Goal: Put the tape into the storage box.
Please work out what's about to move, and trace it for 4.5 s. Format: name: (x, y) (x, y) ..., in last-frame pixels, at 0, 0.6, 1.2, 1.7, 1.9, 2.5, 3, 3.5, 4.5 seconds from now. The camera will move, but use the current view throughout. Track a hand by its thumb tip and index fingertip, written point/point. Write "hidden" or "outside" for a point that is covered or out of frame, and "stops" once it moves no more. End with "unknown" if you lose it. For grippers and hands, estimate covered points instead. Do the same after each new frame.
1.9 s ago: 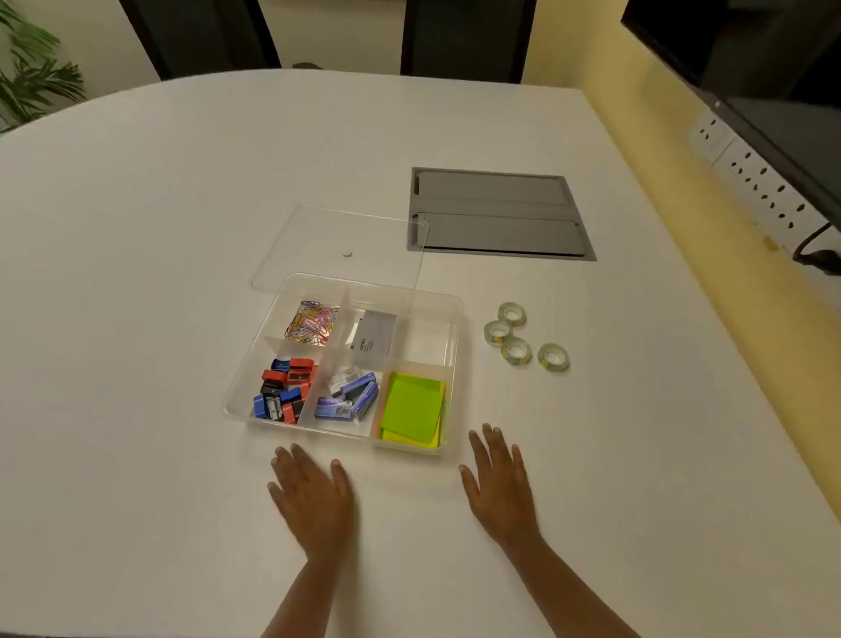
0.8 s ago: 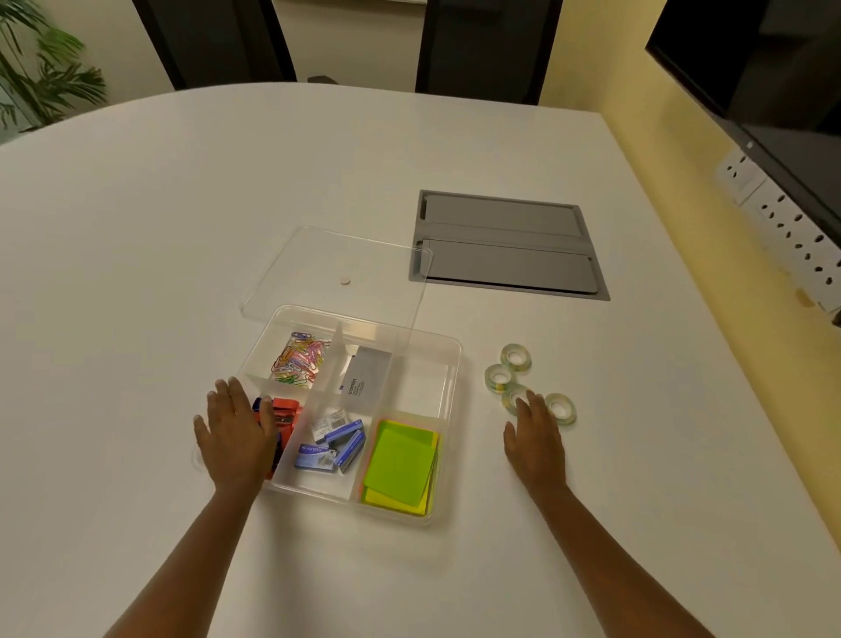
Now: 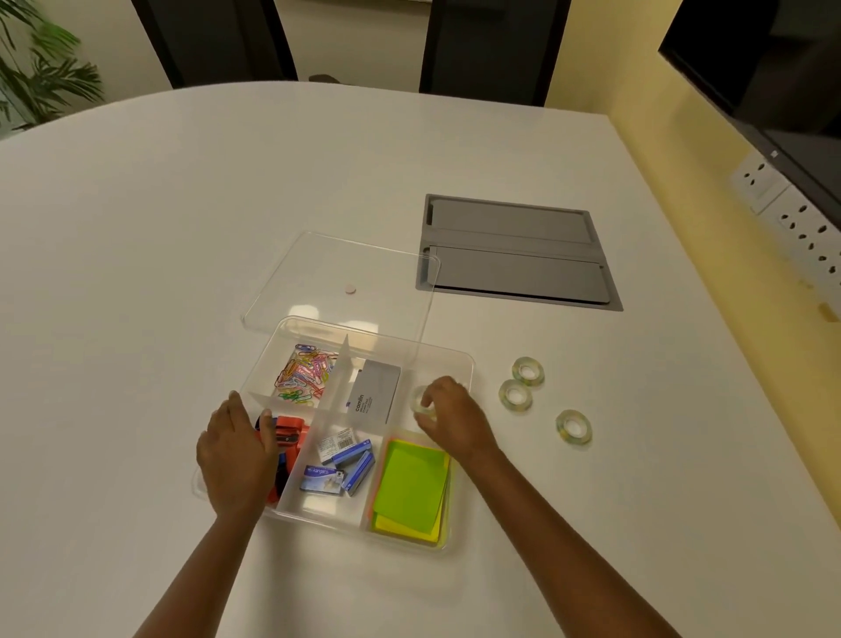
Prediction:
small clear tape roll: (427, 403) (419, 418) stops
small clear tape roll: (515, 395) (514, 393) (426, 396) (418, 421) stops
small clear tape roll: (528, 371) (528, 371) (528, 371) (528, 371) (527, 369) (509, 374) (420, 383) (440, 379) (440, 379)
small clear tape roll: (573, 428) (573, 428) (573, 428) (573, 428) (573, 428) (573, 428) (573, 428) (573, 428) (464, 387)
right hand: (419, 407)/(427, 398) (518, 406)/(517, 393) (430, 395)/(433, 397) (501, 375)/(495, 361) (513, 386)/(523, 368) (502, 385)/(512, 380) (434, 375)/(433, 377) (526, 412)/(532, 400) (466, 395)/(460, 375)

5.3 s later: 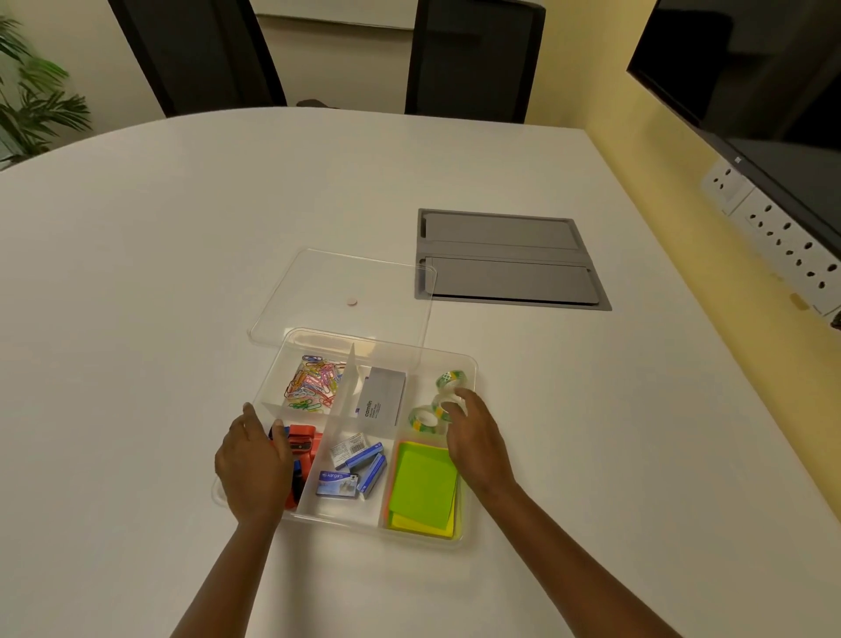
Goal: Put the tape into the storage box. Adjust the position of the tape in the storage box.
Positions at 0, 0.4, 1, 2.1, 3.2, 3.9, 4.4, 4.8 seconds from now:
small clear tape roll: (424, 420) (424, 420) (415, 415) (395, 430) stops
small clear tape roll: (424, 422) (424, 422) (419, 413) (411, 396) (397, 399) stops
small clear tape roll: (448, 405) (448, 411) hidden hidden hidden (443, 416) (448, 426) (452, 434)
left hand: (274, 427)/(245, 416) (274, 428)/(244, 414) (268, 416)/(254, 413) (272, 417)/(257, 414) (274, 415)/(258, 411) stops
right hand: (454, 416)/(446, 397) (461, 424)/(451, 406) (415, 418)/(426, 415) (431, 417)/(423, 400) (436, 399)/(427, 389) (453, 410)/(445, 391) (461, 423)/(456, 415) (456, 415)/(456, 423)

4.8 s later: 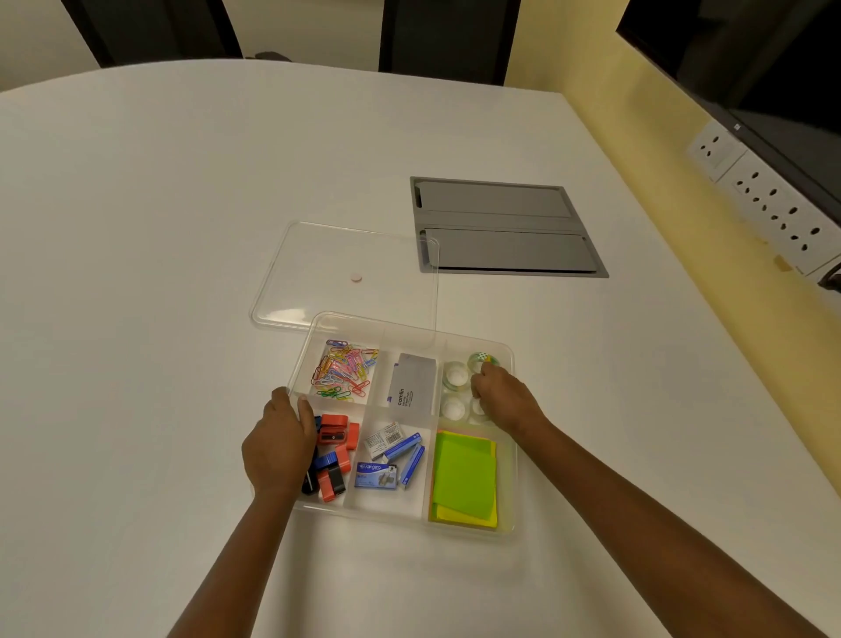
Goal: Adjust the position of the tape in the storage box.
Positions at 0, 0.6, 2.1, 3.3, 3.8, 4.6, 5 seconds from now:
small clear tape roll: (455, 375) (455, 375) (455, 375) (455, 375) (455, 375) (455, 375) (457, 392)
right hand: (482, 387)/(481, 395) (496, 418)/(483, 398) (477, 413)/(473, 400) (490, 371)/(489, 368) (469, 394)/(477, 373) (487, 389)/(483, 367) (481, 389)/(461, 373)

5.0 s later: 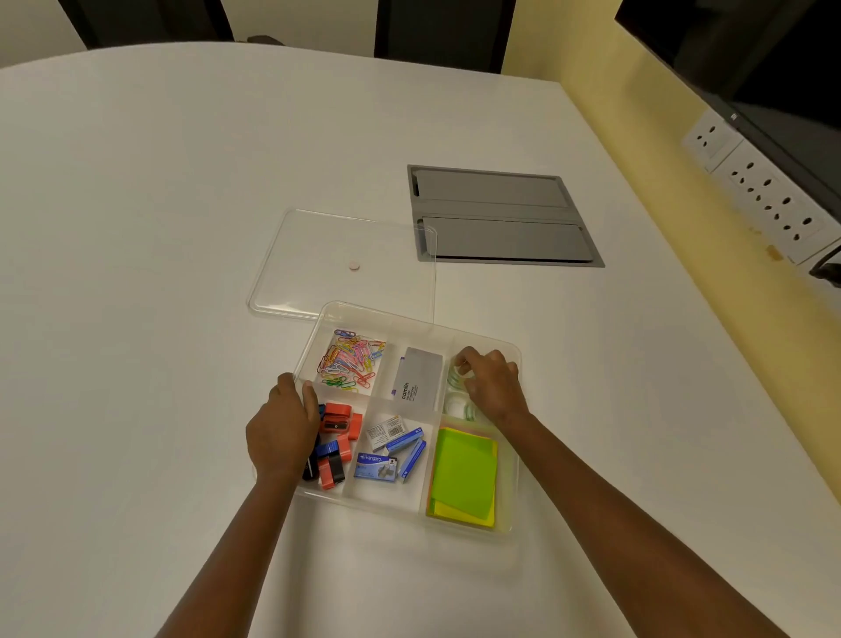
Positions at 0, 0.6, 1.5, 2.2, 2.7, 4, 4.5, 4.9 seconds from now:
small clear tape roll: (459, 376) (463, 372) hidden hidden (491, 383) stops
left hand: (303, 385)/(286, 382) (305, 386)/(287, 381) (304, 385)/(288, 381) (304, 386)/(289, 382) (306, 386)/(289, 383) (301, 388)/(294, 389) (307, 399)/(295, 394) (311, 400)/(296, 393)
right hand: (480, 376)/(459, 360) (458, 373)/(458, 355) (467, 378)/(463, 364) (467, 378)/(471, 380) (474, 394)/(476, 389) (490, 415)/(484, 399) (493, 405)/(478, 391) (498, 404)/(490, 397)

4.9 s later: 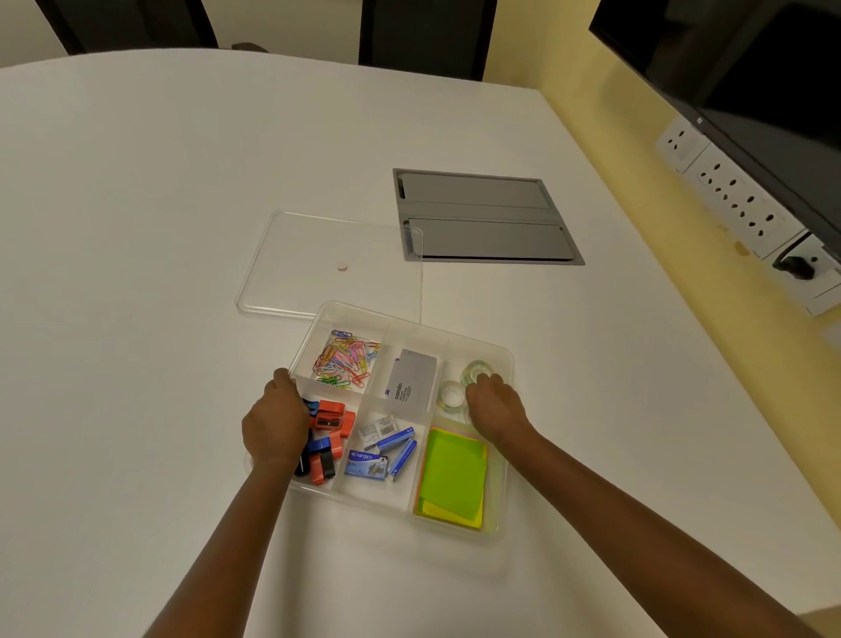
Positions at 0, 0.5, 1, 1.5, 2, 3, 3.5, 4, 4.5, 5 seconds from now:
small clear tape roll: (478, 372) (478, 372) (478, 372) (478, 372) (478, 372) (465, 351) stops
small clear tape roll: (477, 376) (477, 376) (477, 376) (477, 376) (477, 376) (462, 355) stops
small clear tape roll: (468, 410) (467, 409) (466, 394) (465, 393) (463, 391) (470, 396) (470, 396) (467, 394) stops
right hand: (484, 397)/(477, 390) (477, 385)/(475, 382) (462, 386)/(473, 375) (460, 386)/(462, 371) (456, 376)/(466, 369) (473, 360)/(469, 353) (468, 363)/(471, 350) (450, 360)/(445, 343) (445, 360)/(450, 345) (463, 385)/(450, 372)

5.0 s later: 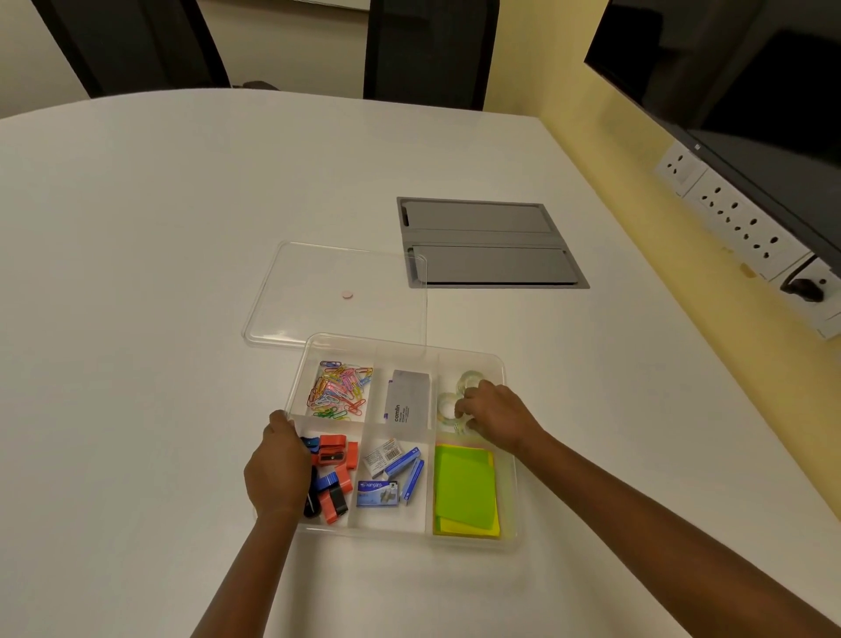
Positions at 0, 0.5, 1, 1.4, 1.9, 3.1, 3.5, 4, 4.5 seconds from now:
small clear tape roll: (469, 420) hidden hidden hidden hidden (472, 385) stops
right hand: (469, 414)/(456, 401) (501, 458)/(484, 434) (483, 409)/(471, 398) (491, 451)/(484, 426) (455, 405)/(450, 394) (484, 389)/(476, 381) (487, 389)/(475, 377) (492, 414)/(513, 384) (495, 412)/(503, 388)

